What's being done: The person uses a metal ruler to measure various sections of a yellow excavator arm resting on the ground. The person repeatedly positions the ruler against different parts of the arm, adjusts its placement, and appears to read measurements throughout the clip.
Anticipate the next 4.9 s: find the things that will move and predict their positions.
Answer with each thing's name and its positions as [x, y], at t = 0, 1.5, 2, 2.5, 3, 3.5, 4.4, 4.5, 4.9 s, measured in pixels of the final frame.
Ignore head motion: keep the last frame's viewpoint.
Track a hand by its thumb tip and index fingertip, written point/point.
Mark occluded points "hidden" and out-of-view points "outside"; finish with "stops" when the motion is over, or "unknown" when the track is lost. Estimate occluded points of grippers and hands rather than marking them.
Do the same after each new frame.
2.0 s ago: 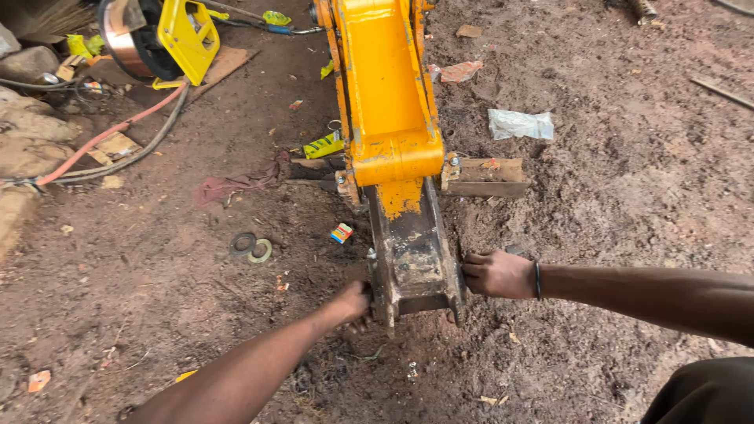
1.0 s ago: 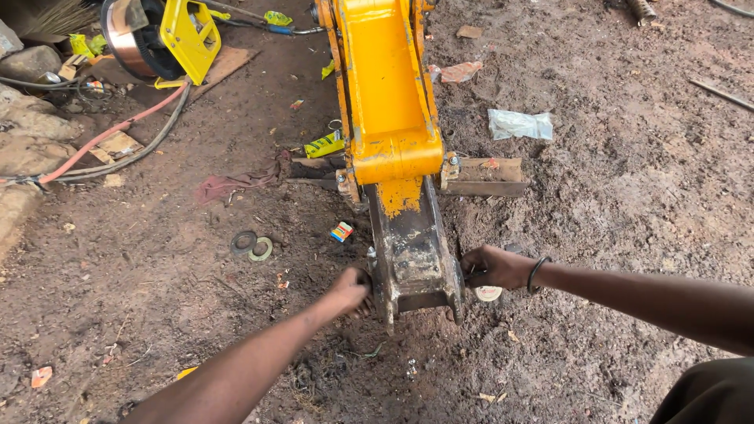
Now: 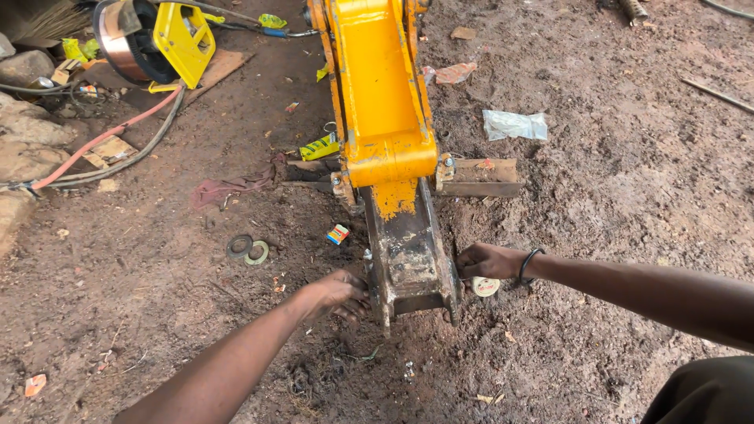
left hand: [364, 294]/[365, 289] [359, 306]/[360, 283] [364, 304]/[365, 293] [357, 301]/[362, 300] [360, 300]/[364, 300] [361, 293]/[358, 288] [366, 296]/[366, 299] [366, 297]/[366, 299] [320, 326]/[320, 327]

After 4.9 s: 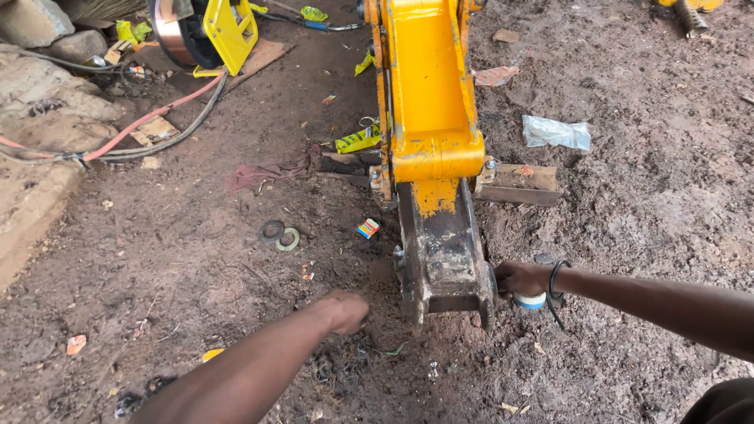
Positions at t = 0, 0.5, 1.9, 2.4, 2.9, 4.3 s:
white and blue tape measure: [530, 300] [541, 300] [531, 363] [524, 343] [519, 332] [511, 322]
left hand: [350, 320]/[349, 321] [328, 356]/[323, 363] [351, 378]/[366, 366] [392, 337]/[384, 330] [402, 321]/[402, 322] [403, 326]/[409, 319]
right hand: [495, 288]/[498, 297] [503, 288]/[503, 297] [488, 336]/[492, 350] [509, 333]/[518, 345] [512, 330]/[521, 340] [505, 323]/[508, 326]

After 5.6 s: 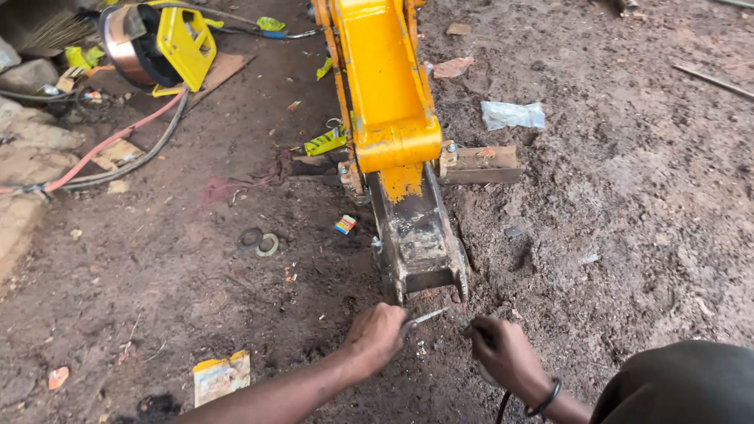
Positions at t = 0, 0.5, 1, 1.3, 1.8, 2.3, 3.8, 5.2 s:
white and blue tape measure: [485, 365] [479, 353] [463, 355] [521, 392] [630, 400] [594, 334] [469, 338] [493, 337]
left hand: [401, 324]/[401, 334] [404, 297]/[405, 301] [399, 294]/[395, 298] [399, 297]/[394, 301] [378, 283]/[387, 275] [387, 238]/[386, 233] [386, 188]/[386, 178] [393, 185]/[391, 178]
right hand: [474, 331]/[466, 334] [473, 317]/[465, 318] [462, 323]/[455, 325] [499, 367]/[491, 375] [603, 374]/[595, 380] [562, 305]/[564, 321] [462, 290]/[459, 299] [477, 289]/[478, 285]

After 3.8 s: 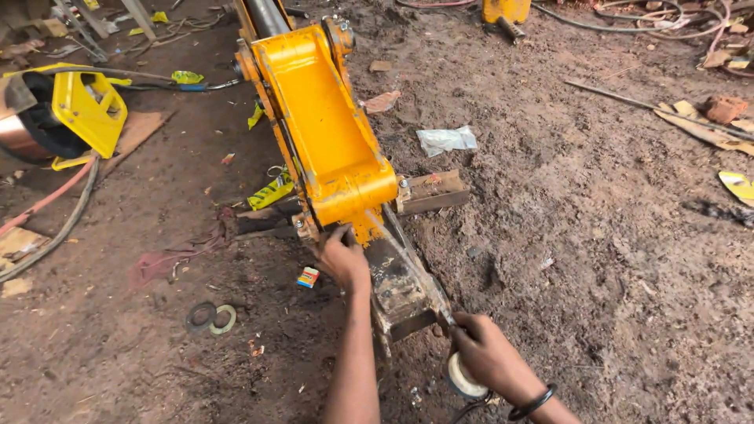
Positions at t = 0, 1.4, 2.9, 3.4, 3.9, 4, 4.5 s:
white and blue tape measure: [468, 376] [491, 369] [451, 364] stops
right hand: [452, 327]/[449, 337] [468, 323]/[466, 318] [442, 313]/[442, 318] [446, 315]/[443, 323] [446, 313]/[444, 314] [446, 314]/[444, 314] [446, 314]/[442, 319]

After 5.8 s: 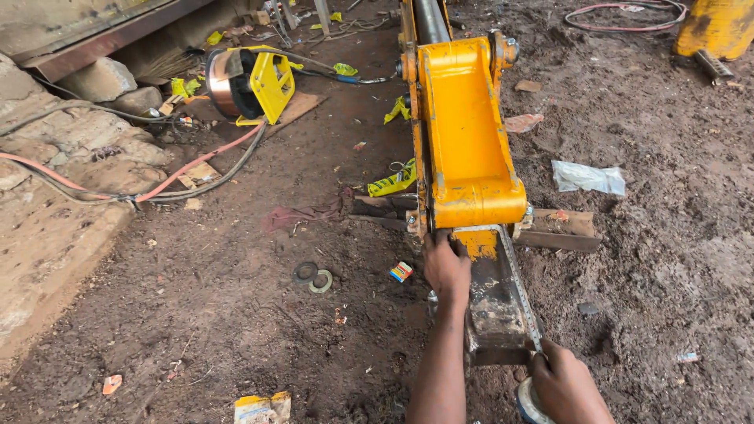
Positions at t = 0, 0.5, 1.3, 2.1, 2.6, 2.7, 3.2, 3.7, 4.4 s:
white and blue tape measure: [534, 402] [533, 399] [520, 400] [524, 406] [520, 405] [520, 406] [516, 406] [516, 399] [512, 392]

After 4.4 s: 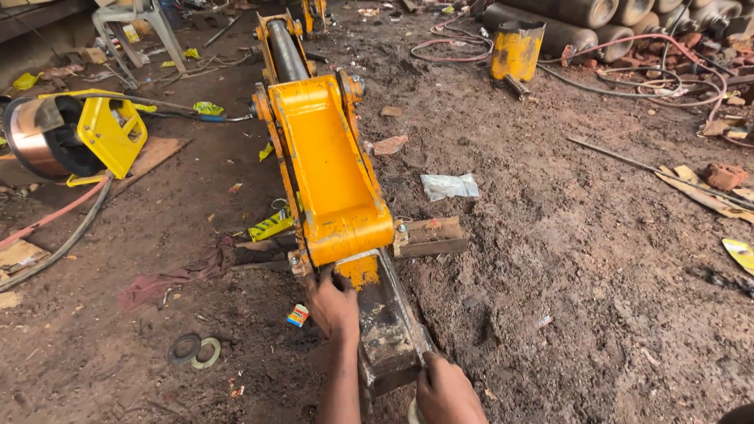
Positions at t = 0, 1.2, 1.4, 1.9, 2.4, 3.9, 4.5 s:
white and blue tape measure: [417, 412] [419, 360] [418, 362] [414, 407] [413, 413] [415, 376] [473, 185]
left hand: [344, 285]/[331, 266] [343, 284]/[332, 267] [342, 282]/[332, 268] [341, 283]/[330, 269] [340, 284]/[330, 270] [188, 245]/[189, 234] [257, 222]/[256, 225]
right hand: [425, 368]/[426, 358] [424, 371]/[425, 356] [423, 369]/[424, 356] [422, 369]/[419, 366] [421, 371]/[420, 365] [398, 347]/[387, 350] [441, 188]/[446, 196]

